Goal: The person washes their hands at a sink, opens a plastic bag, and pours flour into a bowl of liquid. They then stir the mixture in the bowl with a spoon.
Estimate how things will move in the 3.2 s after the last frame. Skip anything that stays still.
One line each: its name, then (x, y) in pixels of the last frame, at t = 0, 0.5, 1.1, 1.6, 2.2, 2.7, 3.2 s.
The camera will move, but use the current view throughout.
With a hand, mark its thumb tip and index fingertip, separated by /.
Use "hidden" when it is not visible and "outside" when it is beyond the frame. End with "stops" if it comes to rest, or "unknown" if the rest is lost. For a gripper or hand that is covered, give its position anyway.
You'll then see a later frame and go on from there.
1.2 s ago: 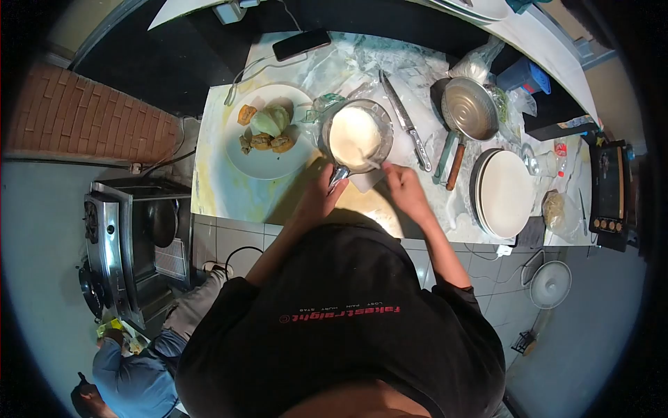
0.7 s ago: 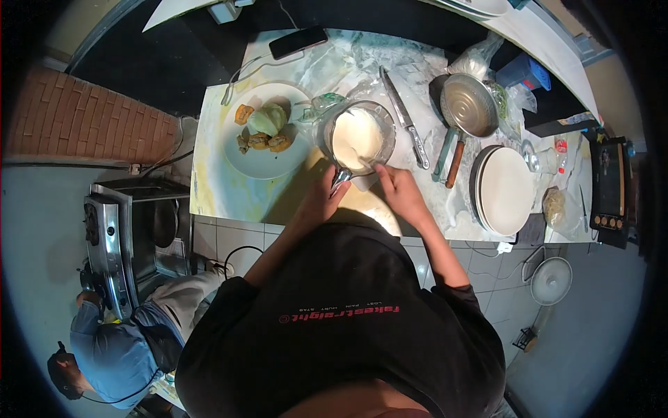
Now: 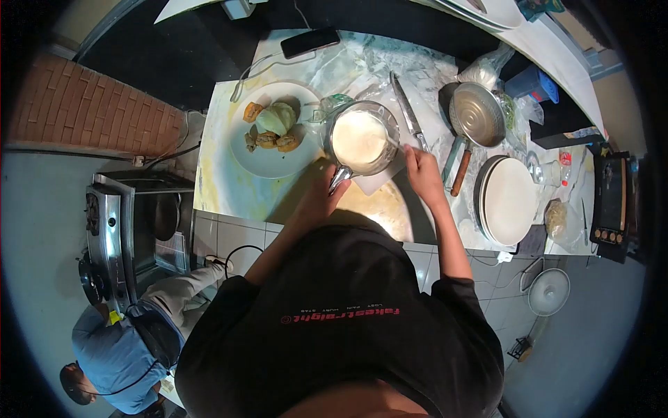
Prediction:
right hand: (403, 149)/(401, 157) (397, 154)/(397, 161) (378, 160)/(369, 143) (384, 158)/(373, 143) (400, 156)/(396, 139) (407, 147)/(399, 127) (412, 149)/(413, 121)

